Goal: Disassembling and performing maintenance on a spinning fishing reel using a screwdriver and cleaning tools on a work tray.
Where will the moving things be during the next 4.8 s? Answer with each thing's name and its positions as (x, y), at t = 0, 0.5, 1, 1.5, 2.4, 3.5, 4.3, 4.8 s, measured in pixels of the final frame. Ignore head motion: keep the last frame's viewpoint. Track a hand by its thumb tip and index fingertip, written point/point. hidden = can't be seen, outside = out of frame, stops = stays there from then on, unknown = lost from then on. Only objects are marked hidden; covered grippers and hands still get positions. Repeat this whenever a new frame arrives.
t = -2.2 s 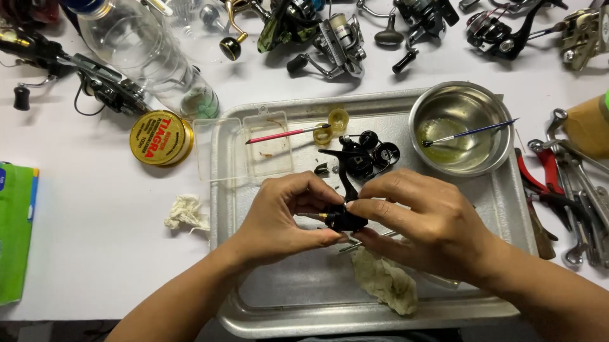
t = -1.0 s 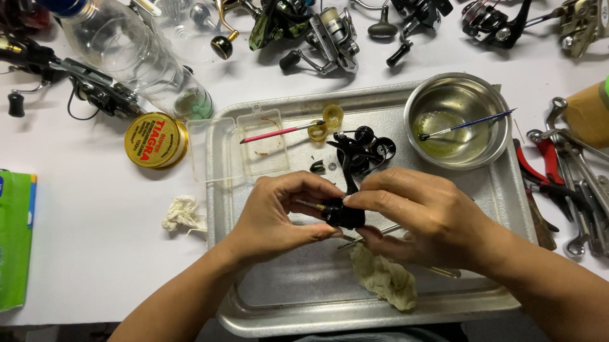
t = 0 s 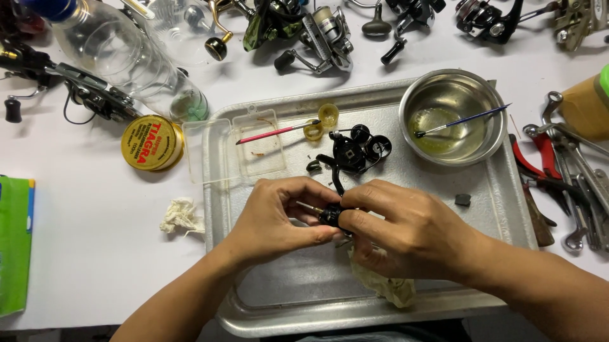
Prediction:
black reel body with shaft and foot: (333, 215) (332, 216) (334, 212) (336, 212) (339, 210) (328, 193) (335, 214) (335, 215)
black reel side cover: (344, 218) (345, 215) (348, 212) (351, 222) (362, 218) (371, 200) hidden hidden
silver drive gear: hidden hidden hidden hidden (347, 210) (330, 192) (344, 213) (343, 215)
left hand: (341, 234)/(340, 202) (340, 234)/(339, 204) (340, 234)/(337, 203) (342, 234)/(342, 196) (342, 236)/(340, 193) (325, 214)/(311, 175) (337, 235)/(334, 198) (337, 235)/(335, 199)
right hand: (357, 226)/(343, 219) (353, 232)/(346, 222) (351, 233)/(348, 219) (357, 223)/(354, 217) (361, 234)/(372, 224) (379, 206)/(374, 194) (345, 212)/(351, 205) (344, 214)/(350, 208)

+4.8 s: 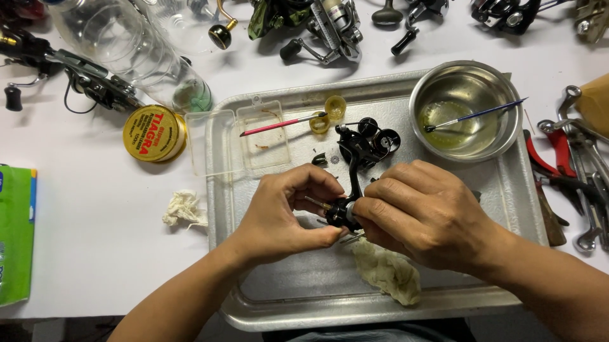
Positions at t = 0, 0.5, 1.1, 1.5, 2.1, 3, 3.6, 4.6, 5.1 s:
black reel body with shaft and foot: (342, 212) (341, 211) (340, 207) (339, 212) (340, 213) (337, 207) (339, 209) (343, 214) (329, 198)
silver drive gear: (351, 212) (351, 210) (351, 206) (349, 211) (351, 212) (351, 212) (353, 213) (357, 218) (368, 221)
left hand: (344, 233)/(342, 195) (345, 233)/(341, 195) (345, 229)/(338, 194) (343, 230)/(346, 199) (348, 236)/(351, 197) (347, 240)/(351, 206) (349, 242)/(343, 211) (355, 248)/(339, 219) (345, 226)/(342, 200)
right hand: (353, 211)/(358, 205) (354, 210)/(360, 204) (355, 207)/(363, 203) (351, 212)/(357, 206) (357, 214)/(361, 206) (365, 214)/(359, 202) (351, 217)/(356, 196) (362, 227)/(359, 208) (368, 229)/(380, 224)

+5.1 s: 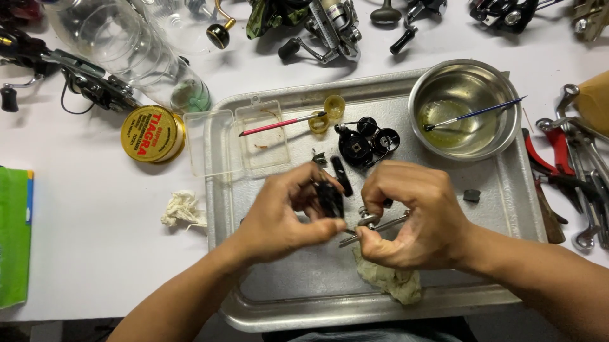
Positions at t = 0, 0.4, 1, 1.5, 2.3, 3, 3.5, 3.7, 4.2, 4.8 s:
black reel body with shaft and foot: (328, 197) (330, 190) (301, 176) (299, 222) (323, 222) (348, 196) stops
silver drive gear: (367, 219) (371, 198) (374, 189) (376, 185) (374, 186) (373, 193) (368, 202) (366, 198) (393, 207) (385, 218)
black crank handle with knob: (267, 187) (267, 187) (267, 187) hidden hidden (276, 185) (263, 205) (278, 214) (317, 230) (315, 229)
left hand: (344, 224)/(341, 199) (339, 215)/(345, 181) (308, 203)/(308, 161) (293, 253)/(313, 215) (315, 246)/(312, 214) (265, 181)/(275, 174) (273, 196)/(270, 181) (289, 199)/(293, 187) (340, 216)/(335, 204) (333, 222)/(337, 213)
right hand: (367, 227)/(379, 222) (369, 209)/(379, 197) (375, 197)/(379, 181) (374, 204)/(378, 176) (380, 206)/(380, 176) (379, 203)/(372, 182) (367, 222)/(363, 197) (362, 214)/(358, 195) (387, 219)/(404, 199) (385, 233)/(379, 211)

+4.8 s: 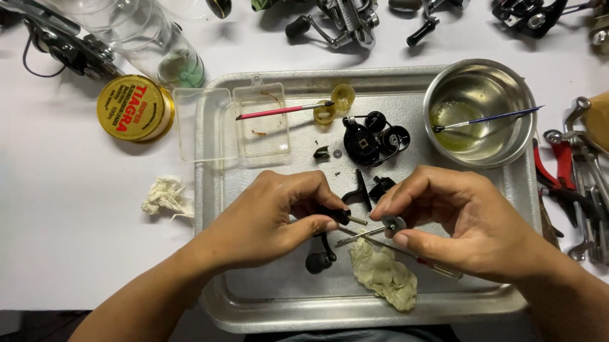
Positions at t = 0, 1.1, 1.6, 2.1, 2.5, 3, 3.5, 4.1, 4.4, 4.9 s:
silver drive gear: (394, 225) (387, 208) (385, 201) (390, 195) (385, 201) (383, 203) (382, 204) (375, 217) (369, 223) (368, 224)
black crank handle with knob: (324, 237) (328, 236) (328, 231) (326, 223) (327, 229) (329, 233) (332, 228) (338, 235) (338, 240) (340, 240)
left hand: (337, 225)/(341, 215) (341, 232)/(326, 217) (337, 227)/(322, 210) (333, 210)/(318, 197) (336, 220)/(321, 205) (341, 226)/(324, 212) (346, 231)/(328, 219) (350, 238)/(333, 227) (351, 241)/(332, 231) (351, 245)/(346, 217)
right hand: (392, 242)/(388, 218) (391, 224)/(388, 202) (391, 220)/(390, 198) (393, 217)/(393, 189) (389, 224)/(391, 192) (382, 226)/(384, 199) (381, 224)/(383, 195) (374, 238)/(378, 209) (368, 242)/(372, 213) (365, 246)/(376, 220)

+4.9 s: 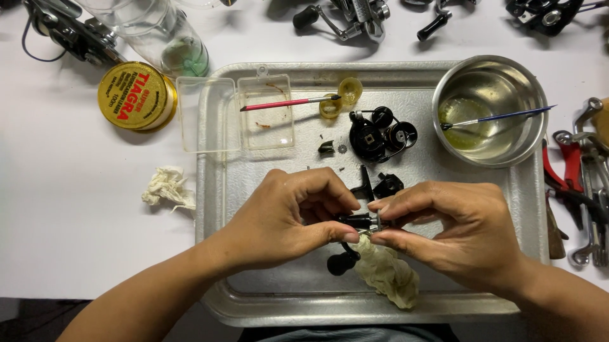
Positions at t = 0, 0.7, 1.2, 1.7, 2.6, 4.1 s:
silver drive gear: (376, 221) (379, 223) (386, 213) (390, 206) (389, 208) (393, 213)
black crank handle with knob: (346, 237) (350, 239) (345, 228) (340, 228) stops
left hand: (358, 242)/(354, 213) (363, 246)/(352, 231) (352, 241)/(352, 204) (350, 224)/(349, 209) (353, 221)/(353, 210) (355, 222)/(356, 208)
right hand: (372, 243)/(383, 217) (371, 244)/(389, 232) (378, 232)/(400, 214) (384, 228)/(403, 205) (374, 227)/(388, 193) (375, 226)/(395, 208)

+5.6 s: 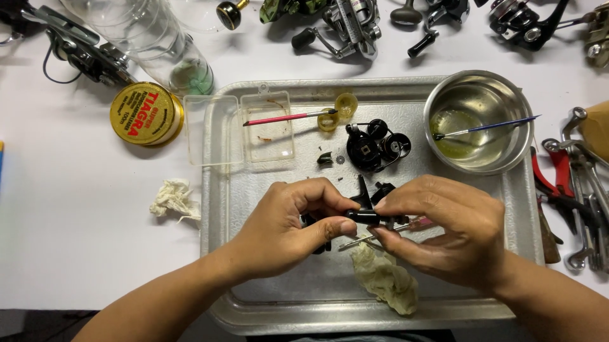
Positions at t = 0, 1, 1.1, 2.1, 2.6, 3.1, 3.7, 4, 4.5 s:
silver drive gear: (386, 220) (379, 218) (379, 218) (372, 224) stops
left hand: (354, 228)/(356, 218) (351, 222)/(351, 213) (349, 220)/(348, 213) (354, 227)/(347, 219) (354, 227)/(345, 219) (355, 227)/(343, 219) (356, 228)/(342, 222) (355, 229)/(342, 223) (356, 228)/(347, 220)
right hand: (369, 226)/(381, 210) (364, 229)/(374, 208) (366, 228)/(376, 205) (363, 240)/(376, 221) (360, 241)/(374, 212) (362, 243)/(374, 212) stops

